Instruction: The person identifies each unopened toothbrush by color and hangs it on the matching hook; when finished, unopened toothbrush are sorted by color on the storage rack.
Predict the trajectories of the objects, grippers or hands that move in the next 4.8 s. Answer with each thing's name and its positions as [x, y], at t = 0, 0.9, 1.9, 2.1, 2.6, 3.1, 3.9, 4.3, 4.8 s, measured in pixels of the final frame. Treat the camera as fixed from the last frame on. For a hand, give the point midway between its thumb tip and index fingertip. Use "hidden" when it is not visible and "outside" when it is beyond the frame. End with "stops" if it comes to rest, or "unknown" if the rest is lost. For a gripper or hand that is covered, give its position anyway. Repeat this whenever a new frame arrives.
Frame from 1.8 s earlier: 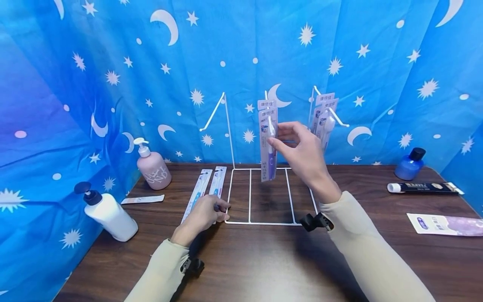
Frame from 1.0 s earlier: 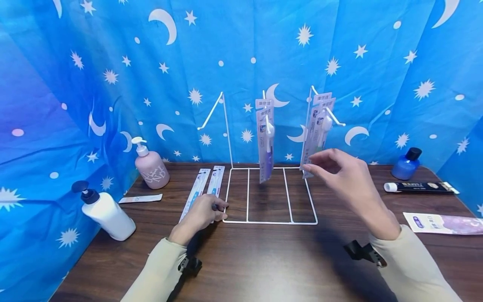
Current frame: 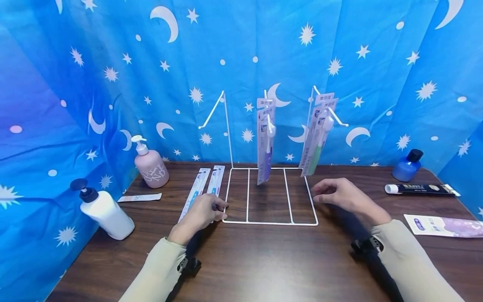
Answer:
blue toothbrush in package: [215, 188] [215, 188] [215, 188] [215, 188] [215, 188] [215, 188] [220, 191] [225, 188] [230, 177]
left hand: [230, 210] [231, 210] [231, 209] [232, 205] [221, 178] [219, 169] [223, 175] [231, 166] [230, 159]
right hand: [318, 194] [315, 201] stops

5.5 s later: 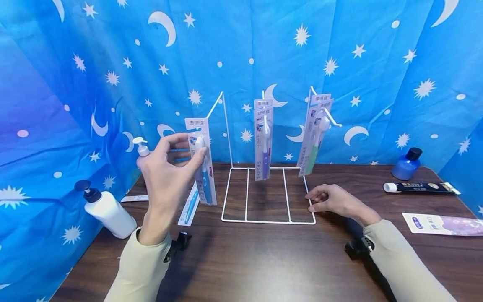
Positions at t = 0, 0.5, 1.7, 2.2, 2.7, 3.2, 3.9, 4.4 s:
blue toothbrush in package: [203, 162] [206, 159] [218, 140] [221, 139] stops
blue toothbrush in package: [192, 201] [192, 201] [192, 201] [192, 201] [192, 201] [197, 196] [194, 194] [189, 185]
left hand: [199, 143] [202, 141] [214, 125] [214, 125] [199, 159] [203, 176] [200, 176] [197, 160]

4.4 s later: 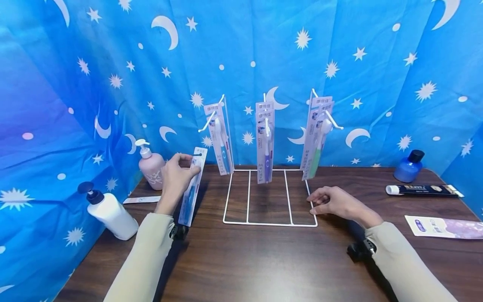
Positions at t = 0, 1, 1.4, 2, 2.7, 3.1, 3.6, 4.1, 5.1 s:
blue toothbrush in package: [192, 186] [189, 160] [198, 163] [205, 166] [209, 163] [212, 154] [217, 148] [220, 145] [222, 143]
left hand: [199, 162] [182, 137] [189, 141] [199, 145] [205, 142] [209, 137] [213, 133] [215, 130] [216, 128]

